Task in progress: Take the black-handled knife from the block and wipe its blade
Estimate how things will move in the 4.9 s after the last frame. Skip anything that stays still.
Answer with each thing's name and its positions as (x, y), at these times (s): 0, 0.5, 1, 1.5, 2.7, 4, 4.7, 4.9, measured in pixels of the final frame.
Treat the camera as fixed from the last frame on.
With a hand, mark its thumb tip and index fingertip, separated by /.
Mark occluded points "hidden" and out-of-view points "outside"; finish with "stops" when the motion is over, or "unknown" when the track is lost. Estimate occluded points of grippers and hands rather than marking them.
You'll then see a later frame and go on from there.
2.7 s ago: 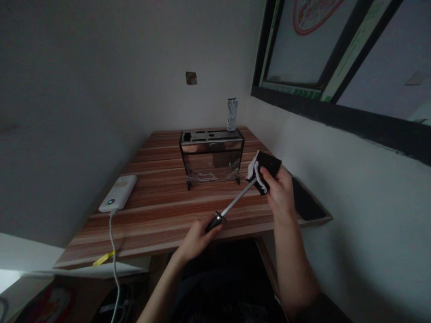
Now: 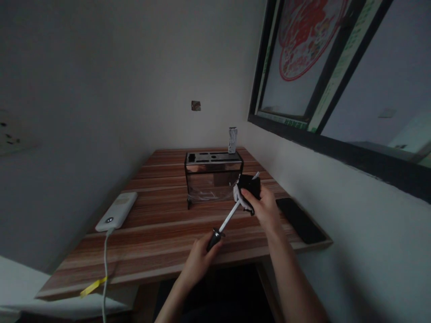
black-handled sharpening steel: (232, 212) (231, 213) (222, 211) (224, 200) (232, 215) (227, 213) (226, 206) (228, 206)
black and white cloth: (247, 191) (256, 178) (227, 198) (217, 215) hidden (235, 199) (220, 218) (221, 219)
left hand: (220, 242)/(223, 237) (221, 243)/(224, 237) (218, 237)/(220, 233) (215, 239)/(219, 232) (221, 241)/(223, 236) (220, 239)/(221, 236) (215, 241)/(218, 230) (216, 242)/(220, 231)
right hand: (242, 189)/(242, 188) (254, 175)/(251, 176) (222, 199)/(222, 197) (210, 223)/(215, 209) unknown

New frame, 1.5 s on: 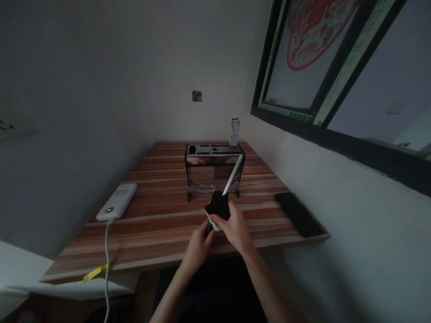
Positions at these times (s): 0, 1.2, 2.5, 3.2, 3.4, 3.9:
black-handled sharpening steel: (224, 193) (232, 208) (227, 206) (227, 199) (228, 199) (230, 200)
black and white cloth: (218, 207) hidden (235, 192) (220, 210) (221, 211) (229, 203)

